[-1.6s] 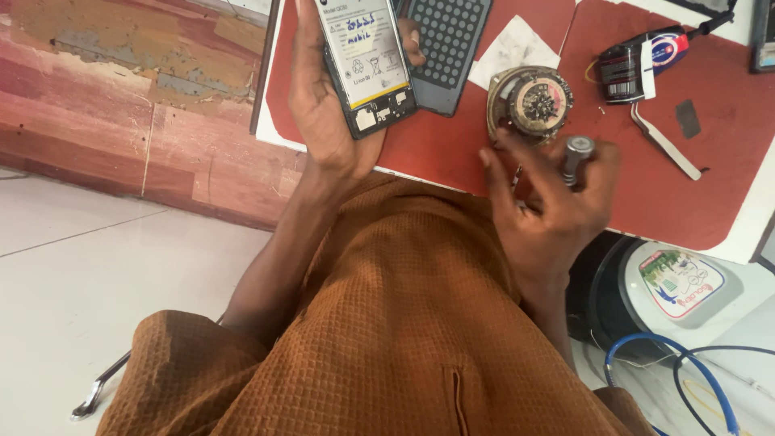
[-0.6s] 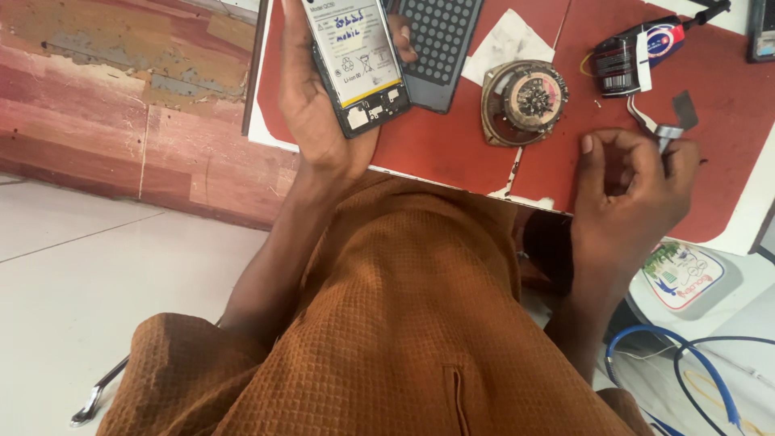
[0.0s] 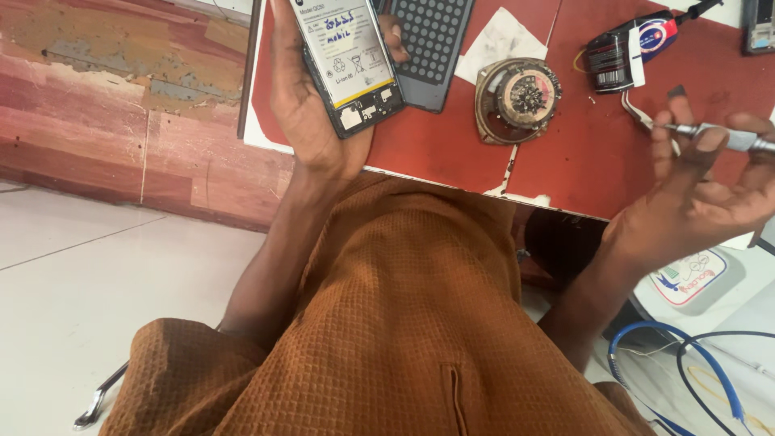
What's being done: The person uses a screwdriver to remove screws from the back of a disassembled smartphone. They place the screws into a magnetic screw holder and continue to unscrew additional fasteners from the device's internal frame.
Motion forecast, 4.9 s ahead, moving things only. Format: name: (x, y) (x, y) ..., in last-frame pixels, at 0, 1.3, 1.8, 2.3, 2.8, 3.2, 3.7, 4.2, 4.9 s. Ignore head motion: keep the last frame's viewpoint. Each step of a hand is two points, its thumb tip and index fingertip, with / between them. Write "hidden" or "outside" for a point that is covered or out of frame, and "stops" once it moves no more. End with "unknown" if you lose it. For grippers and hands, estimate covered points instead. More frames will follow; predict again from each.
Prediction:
opened smartphone with exposed battery: (344, 44) (368, 51) (407, 64) stops
silver precision screwdriver: (741, 140) (634, 136) (476, 109) (472, 113) (479, 111) (518, 107) (532, 125) stops
left hand: (279, 21)/(348, 6) (284, 31)/outside (329, 27)/outside (342, 42)/(435, 9) (342, 26)/(445, 8) (338, 24)/(445, 4) (343, 27)/outside (346, 27)/outside (347, 28)/outside
right hand: (707, 124)/(744, 131) (634, 149)/(716, 104) (449, 119)/(537, 38) (448, 120)/(535, 44) (455, 123)/(543, 43) (507, 120)/(591, 46) (523, 130)/(600, 78) (519, 129)/(595, 74) (518, 130)/(607, 81)

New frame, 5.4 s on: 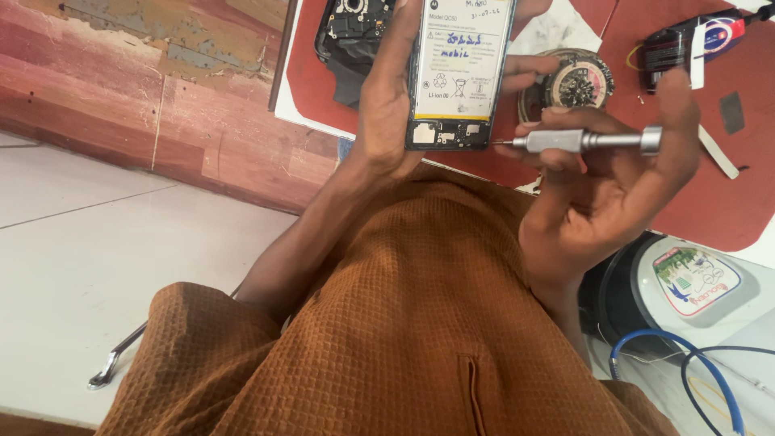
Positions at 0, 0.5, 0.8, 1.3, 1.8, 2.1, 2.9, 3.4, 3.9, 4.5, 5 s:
silver precision screwdriver: (579, 140) (553, 158) (553, 154) (552, 143) (545, 142) (545, 141) (622, 145) (726, 147) (721, 145) (554, 101) (542, 96)
left hand: (402, 1)/outside outside/(496, 3) (400, 0)/outside (398, 5)/(487, 1) outside outside outside outside/(492, 0) outside/(502, 8) (421, 1)/outside (421, 14)/outside
right hand: (548, 151)/(660, 117) (566, 153)/(604, 136) (525, 166)/(600, 137) (533, 145)/(600, 115) (536, 140)/(587, 114) (519, 149)/(589, 119) (605, 150)/(708, 126) (690, 172)/outside (703, 152)/outside (540, 107)/(654, 41) (522, 109)/(628, 48)

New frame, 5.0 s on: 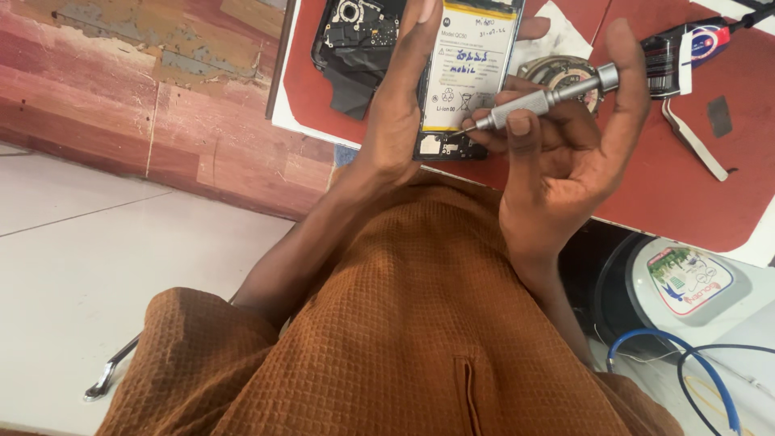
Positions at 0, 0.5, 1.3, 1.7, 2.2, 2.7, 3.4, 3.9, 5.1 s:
silver precision screwdriver: (538, 103) (537, 104) (541, 104) (542, 109) (536, 116) (530, 128) (536, 118) (533, 117) (497, 132)
left hand: (419, 23)/outside (427, 23)/outside (425, 20)/outside (426, 18)/outside (423, 16)/outside (424, 14)/outside (424, 15)/outside (424, 16)/outside (421, 17)/(475, 10)
right hand: (518, 115)/(621, 56) (516, 106)/(612, 56) (515, 106)/(615, 57) (512, 113)/(617, 65) (504, 125)/(617, 79) (488, 134)/(595, 100) (496, 131)/(610, 85) (492, 129)/(603, 85) (505, 133)/(534, 107)

